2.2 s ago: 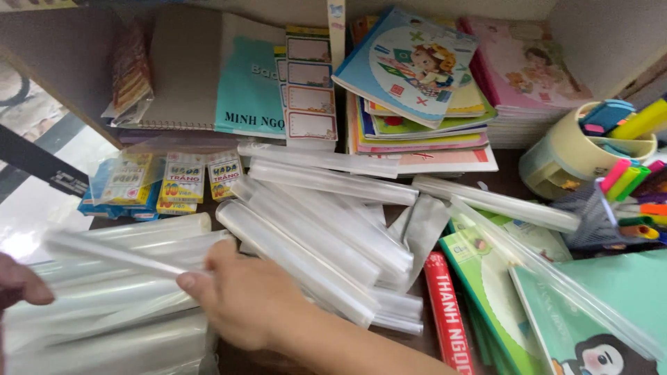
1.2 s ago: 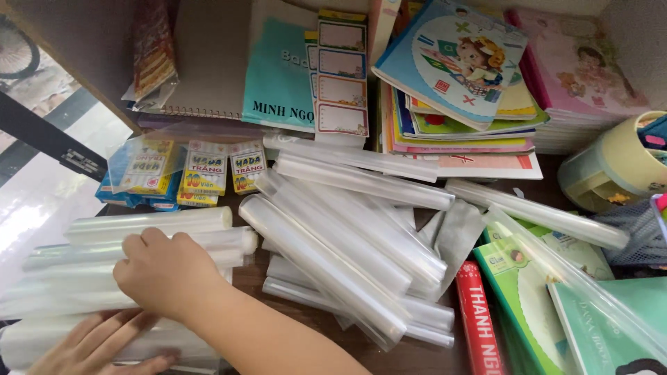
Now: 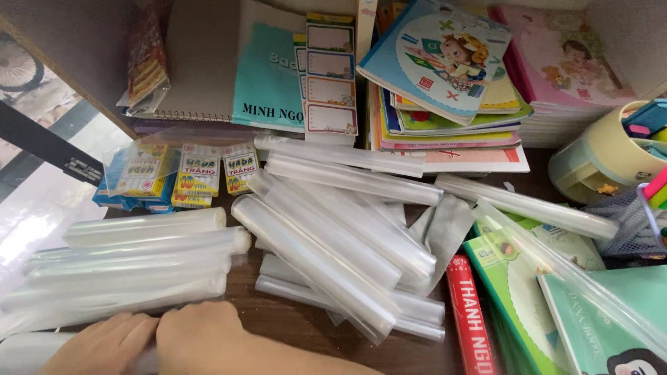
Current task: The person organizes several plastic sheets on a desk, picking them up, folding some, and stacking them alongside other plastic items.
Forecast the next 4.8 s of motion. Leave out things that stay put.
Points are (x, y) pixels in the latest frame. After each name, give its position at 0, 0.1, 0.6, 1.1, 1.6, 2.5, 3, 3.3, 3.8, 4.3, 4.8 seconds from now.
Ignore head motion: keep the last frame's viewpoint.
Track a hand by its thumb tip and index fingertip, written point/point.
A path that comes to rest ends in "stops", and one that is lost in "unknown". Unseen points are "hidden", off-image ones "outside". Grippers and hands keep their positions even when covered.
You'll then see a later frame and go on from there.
thick clear plastic roll: (109, 351) (115, 353) (130, 344) (140, 346) (152, 353) (145, 360) (119, 363) (113, 357) (126, 330) (136, 338) (136, 338)
glossy clear plastic roll: (315, 267) (315, 267) (315, 267) (315, 267) (315, 267) (315, 267) (315, 267) (315, 267) (315, 267) (321, 257) (344, 248)
left hand: (140, 353)/(154, 324) (140, 357)/(153, 324) (105, 356)/(116, 323) (162, 347)/(157, 336) (140, 363)/(138, 341) (229, 323)/(224, 325) (118, 362)/(116, 342) (119, 341)/(120, 328) (146, 346)/(141, 300) (153, 343)/(157, 320) (230, 339)/(223, 280)
right hand: (174, 356)/(183, 338) (179, 366)/(187, 342) (189, 344)/(199, 319) (177, 354)/(186, 332) (188, 353)/(192, 338) (183, 344)/(193, 326) (154, 370)/(155, 348) (155, 325)/(154, 304) (201, 301)/(198, 294) (321, 284)/(331, 244) (352, 259)/(353, 245)

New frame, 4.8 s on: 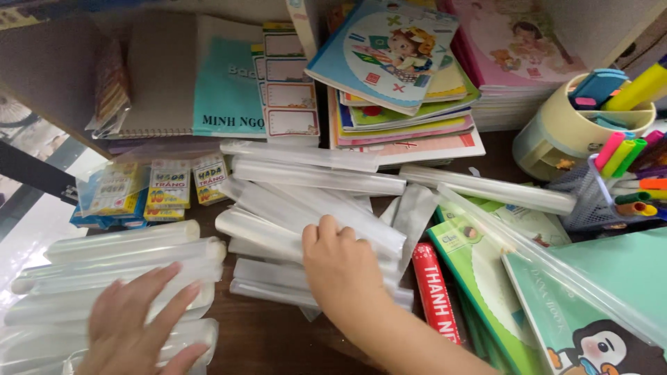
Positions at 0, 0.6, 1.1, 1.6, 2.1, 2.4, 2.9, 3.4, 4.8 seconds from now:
glossy clear plastic roll: (302, 248) (213, 256) (126, 244) (129, 251) (110, 249) stops
curled clear plastic sheet: (297, 214) (297, 214) (297, 214) (297, 214) (308, 222) (325, 205) (297, 200) (293, 257) (415, 160)
flat clear plastic sheet: hidden hidden hidden hidden (299, 250) (320, 241) (292, 230) (279, 282) (319, 255)
left hand: (204, 345)/(192, 289) (181, 278)/(194, 247) (100, 271)/(95, 243) (99, 273)/(102, 238) (263, 341)/(270, 297) (317, 311)/(333, 281) (330, 316)/(327, 261) (308, 289)/(302, 244) (274, 275)/(280, 249)
right hand: (322, 259)/(322, 245) (258, 270)/(261, 251) (165, 266)/(156, 245) (224, 248)/(212, 226) (344, 262)/(333, 228) (366, 234)/(362, 202) (387, 248)/(369, 220) (328, 319)/(306, 284) (429, 224)/(442, 177)

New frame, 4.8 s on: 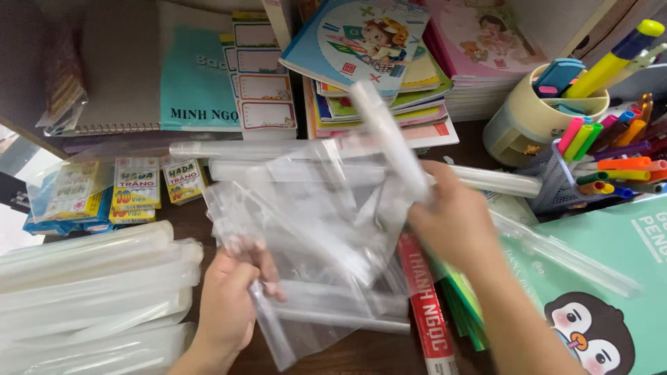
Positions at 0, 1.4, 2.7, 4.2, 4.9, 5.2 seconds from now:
curled clear plastic sheet: (396, 151) (477, 143) (407, 187) (452, 143) (324, 217) (320, 219)
flat clear plastic sheet: (302, 250) (344, 249) (328, 288) (326, 286) (293, 291) (293, 291)
left hand: (257, 273)/(262, 246) (277, 264)/(224, 218) (261, 269)/(275, 254) (250, 275)/(267, 247) (202, 221)/(225, 199) (241, 233)/(226, 207)
right hand: (411, 214)/(422, 168) (449, 233)/(416, 194) (390, 218)/(381, 212) (449, 206)/(438, 192) (321, 235)/(343, 203) (317, 242)/(331, 201)

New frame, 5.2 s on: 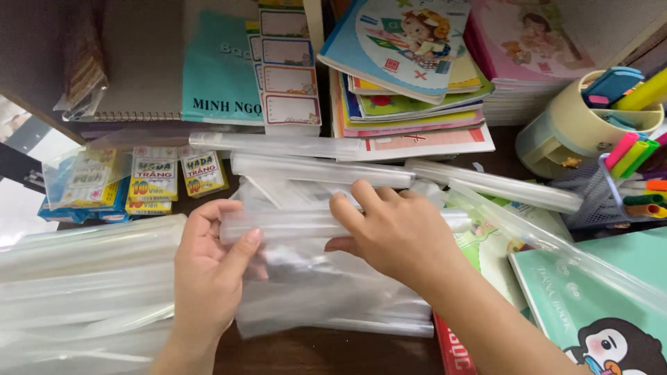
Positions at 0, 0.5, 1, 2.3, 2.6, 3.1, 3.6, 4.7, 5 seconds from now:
curled clear plastic sheet: (339, 225) (279, 245) (327, 238) (322, 185) (277, 164) (315, 227) (348, 160) (331, 287) (248, 220)
loosely rolled clear plastic sheet: (330, 237) (330, 237) (330, 237) (330, 237) (331, 234) (389, 278) (496, 264) (464, 198) (402, 280)
left hand: (253, 235)/(239, 206) (196, 269)/(185, 218) (269, 282)/(258, 250) (287, 214)/(287, 191) (239, 198)/(241, 182) (297, 218)/(313, 188) (311, 193)/(332, 155) (308, 312)/(319, 283) (253, 227)/(260, 221)
right hand: (332, 247)/(349, 205) (331, 246)/(342, 221) (388, 196)/(376, 169) (373, 205)/(378, 165) (356, 242)/(366, 201) (454, 253)/(447, 245) (571, 204)/(547, 203) (564, 168)/(542, 170) (452, 214)/(435, 216)

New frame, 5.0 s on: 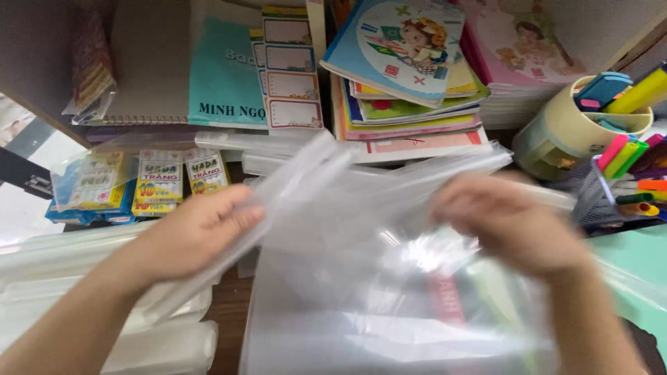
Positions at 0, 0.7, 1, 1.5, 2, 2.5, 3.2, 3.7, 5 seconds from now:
curled clear plastic sheet: (255, 219) (305, 230) (311, 230) (326, 225) (330, 232) (287, 234) (245, 222) (265, 219) (322, 242)
loosely rolled clear plastic sheet: (406, 276) (427, 188) (427, 188) (427, 188) (427, 188) (427, 188) (427, 188) (422, 190) (357, 281)
left hand: (261, 226)/(267, 220) (303, 256)/(292, 226) (293, 226)/(294, 215) (282, 211)/(269, 200) (242, 186)/(246, 183) (179, 148)/(181, 157) (173, 138)/(164, 124) (261, 199)/(267, 168) (333, 238)/(361, 216)
right hand: (453, 214)/(437, 217) (359, 245)/(352, 180) (358, 232)/(357, 213) (406, 215)/(405, 199) (438, 178)/(436, 182) (417, 260)/(418, 264) (376, 285)/(371, 289) (433, 206)/(414, 167) (378, 276)/(365, 274)

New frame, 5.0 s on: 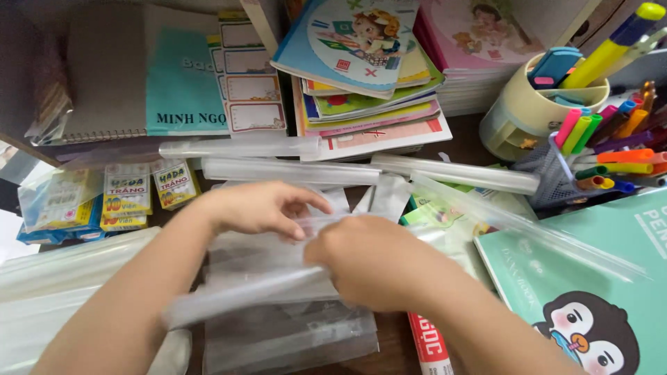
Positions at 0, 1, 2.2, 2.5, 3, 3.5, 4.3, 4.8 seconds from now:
curled clear plastic sheet: (292, 245) (287, 247) (293, 242) (293, 245) (294, 244) (290, 240) (298, 254) (304, 265)
loosely rolled clear plastic sheet: (297, 281) (264, 287) (264, 287) (264, 287) (264, 287) (264, 287) (264, 287) hidden
left hand: (302, 240)/(331, 215) (281, 277)/(292, 239) (256, 242)/(268, 239) (257, 229)/(268, 231) (251, 253)/(269, 222) (254, 236)/(265, 208) (266, 218)/(256, 217) (264, 217)/(253, 216)
right hand: (341, 275)/(329, 273) (345, 241)/(360, 209) (307, 238)/(287, 219) (301, 243)/(286, 234) (287, 260)/(273, 240) (281, 268)/(278, 258) (301, 330)/(297, 309) (316, 351)/(330, 343)

